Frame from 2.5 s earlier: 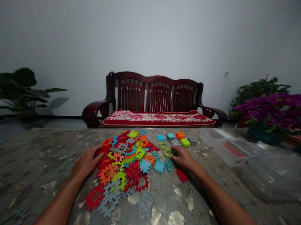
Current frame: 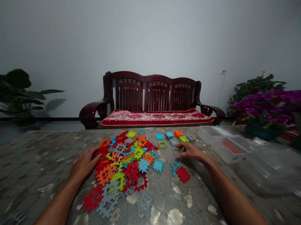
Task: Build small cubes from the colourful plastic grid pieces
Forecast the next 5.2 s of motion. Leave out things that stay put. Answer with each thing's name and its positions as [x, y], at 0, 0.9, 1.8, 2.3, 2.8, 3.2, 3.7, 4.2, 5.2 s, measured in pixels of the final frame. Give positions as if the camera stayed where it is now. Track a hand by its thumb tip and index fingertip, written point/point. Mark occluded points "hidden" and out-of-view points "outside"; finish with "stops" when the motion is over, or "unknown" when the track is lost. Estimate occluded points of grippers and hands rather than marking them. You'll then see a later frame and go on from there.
red solid square piece: [183, 174] [170, 159] [185, 149] [179, 149] [182, 148] [185, 153] stops
orange square grid piece: [149, 158] [149, 158] [149, 158] [149, 158] [149, 158] [149, 158] [151, 157] [153, 156] [167, 150]
right hand: [179, 157]/[176, 149] [170, 165]/[172, 155] [187, 152]/[187, 150] [181, 153]/[181, 152] [182, 153]/[181, 151] [153, 171]/[148, 154] [151, 164]/[145, 162] [157, 159]/[150, 152] [170, 151]/[169, 145]

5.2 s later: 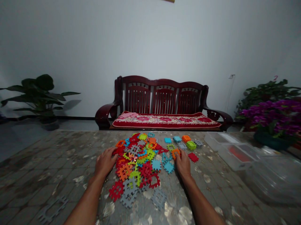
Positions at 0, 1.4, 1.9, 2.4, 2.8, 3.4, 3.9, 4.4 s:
orange square grid piece: [176, 153] [186, 138] [187, 138] [186, 137] [186, 137] [186, 137] hidden hidden
orange square grid piece: [152, 141] [152, 141] [152, 141] [152, 141] [152, 141] [156, 141] [186, 137] [186, 137]
right hand: [178, 154]/[177, 148] [190, 139]/[193, 133] [188, 139]/[191, 134] [176, 143]/[173, 139] [157, 147]/[155, 142] [160, 145]/[159, 138] [189, 138]/[191, 133] [186, 138]/[187, 134]

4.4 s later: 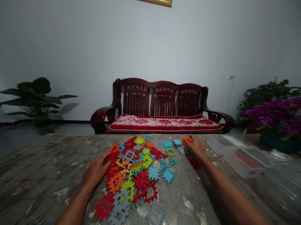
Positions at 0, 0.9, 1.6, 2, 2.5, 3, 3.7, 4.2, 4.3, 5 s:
red solid square piece: [195, 163] [195, 163] [195, 163] [195, 162] [195, 162] [205, 160] stops
red solid square piece: [155, 152] [155, 152] [195, 160] [194, 160] [195, 160] [205, 158] stops
light blue solid square piece: [153, 173] [153, 173] [153, 173] [153, 173] [153, 173] [153, 173] [153, 173] [155, 172] [159, 168] [181, 160]
right hand: [187, 142]/[188, 137] [157, 155]/[157, 146] [196, 163]/[196, 151] [194, 163]/[195, 156] [196, 164]/[196, 156] [205, 160]/[208, 156] [166, 176]/[163, 163] [156, 181]/[154, 163] [161, 176]/[158, 159] [188, 163]/[184, 152]

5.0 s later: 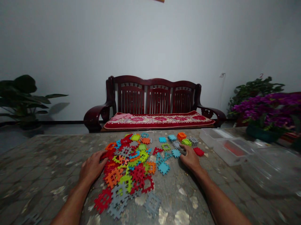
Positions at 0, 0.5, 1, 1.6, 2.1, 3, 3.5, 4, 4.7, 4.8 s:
light blue solid square piece: [176, 153] [176, 153] [175, 138] [172, 137] stops
orange square grid piece: [150, 167] [150, 167] [150, 167] [150, 167] [150, 167] [155, 159] [160, 157] [160, 158] [184, 134] [184, 133]
right hand: [182, 156]/[179, 146] [177, 157]/[178, 149] [176, 142]/[178, 134] [173, 138]/[176, 130] [161, 156]/[158, 152] [159, 158]/[155, 157] [171, 157]/[164, 150] [166, 162]/[160, 152] [185, 137]/[189, 133] [186, 136]/[189, 132]

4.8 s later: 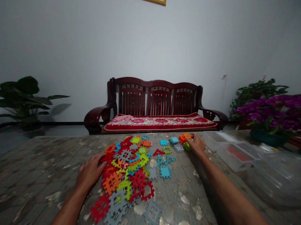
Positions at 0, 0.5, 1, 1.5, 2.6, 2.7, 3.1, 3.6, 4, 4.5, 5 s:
light blue solid square piece: [165, 172] [165, 172] [165, 172] [162, 176] [166, 169] [167, 170] [167, 170] [172, 160] [172, 161] [175, 159] [174, 138]
right hand: [188, 139]/[191, 134] [185, 139]/[186, 135] [170, 164]/[165, 159] [167, 165]/[163, 158] [168, 162]/[164, 166] [170, 160]/[166, 161] [170, 182]/[166, 161] [179, 168]/[172, 152] [176, 166]/[173, 154] [179, 164]/[177, 153] [177, 141]/[179, 135]

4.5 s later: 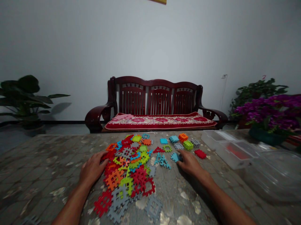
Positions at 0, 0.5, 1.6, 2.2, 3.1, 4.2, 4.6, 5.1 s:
light blue solid square piece: [175, 157] [174, 137] stops
red square grid piece: [139, 175] [139, 175] [139, 175] [139, 175] [140, 176] [173, 158] [174, 155] [184, 147]
right hand: [179, 162]/[177, 151] [177, 139]/[178, 134] [174, 141]/[176, 133] [172, 140]/[173, 133] [149, 171]/[149, 166] [173, 149]/[175, 154] [173, 156]/[175, 153] [184, 151]/[184, 143]

